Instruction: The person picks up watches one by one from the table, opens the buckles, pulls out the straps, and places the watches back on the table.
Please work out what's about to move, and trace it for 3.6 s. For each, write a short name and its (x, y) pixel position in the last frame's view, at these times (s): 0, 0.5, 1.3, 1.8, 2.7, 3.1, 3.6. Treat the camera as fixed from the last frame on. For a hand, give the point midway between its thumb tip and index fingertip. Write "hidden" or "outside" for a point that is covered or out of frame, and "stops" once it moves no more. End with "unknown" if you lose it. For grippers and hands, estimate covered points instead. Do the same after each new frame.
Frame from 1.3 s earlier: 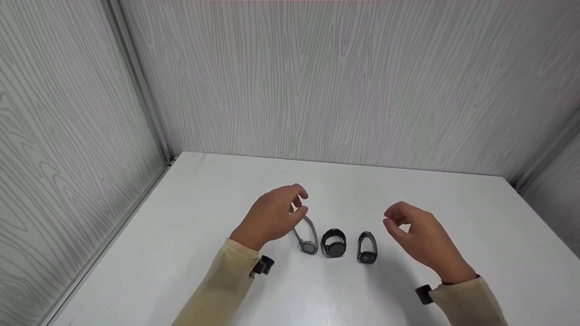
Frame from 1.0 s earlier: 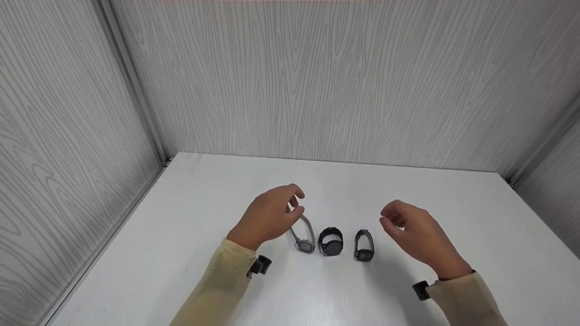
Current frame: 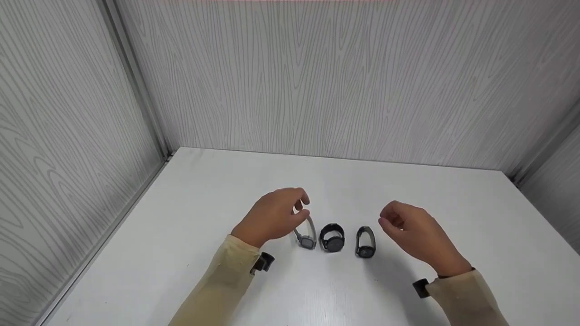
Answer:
black round-faced watch: (333, 238) (333, 238) (334, 238) (335, 239) (343, 221) (359, 222) (364, 234)
left hand: (303, 205) (308, 213) (322, 233) (320, 239) (329, 223) (343, 229) (347, 237)
right hand: (376, 218) (376, 220) (375, 222) (372, 224) (371, 222) (370, 207) (368, 217)

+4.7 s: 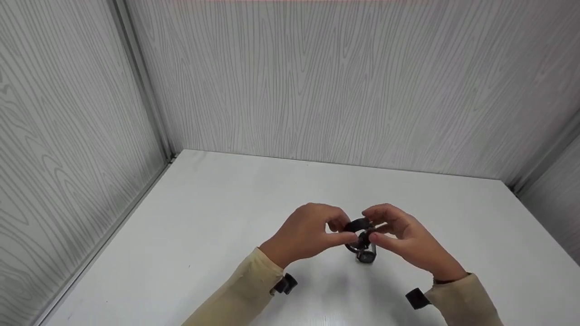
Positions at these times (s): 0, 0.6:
black round-faced watch: (358, 235) (356, 221)
left hand: (350, 232) (348, 215)
right hand: (362, 222) (354, 208)

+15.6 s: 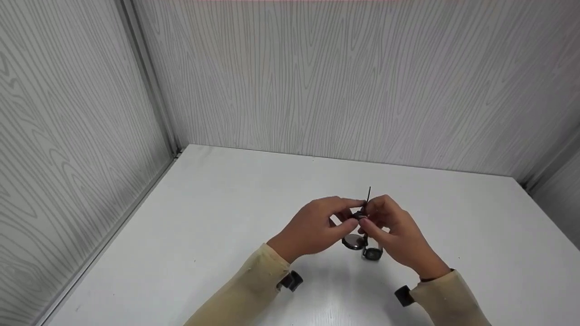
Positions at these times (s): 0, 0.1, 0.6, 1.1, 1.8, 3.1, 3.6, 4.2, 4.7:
left hand: (356, 209) (355, 211) (354, 219) (354, 216) (354, 220) (353, 221) (354, 219) (351, 220) (353, 215)

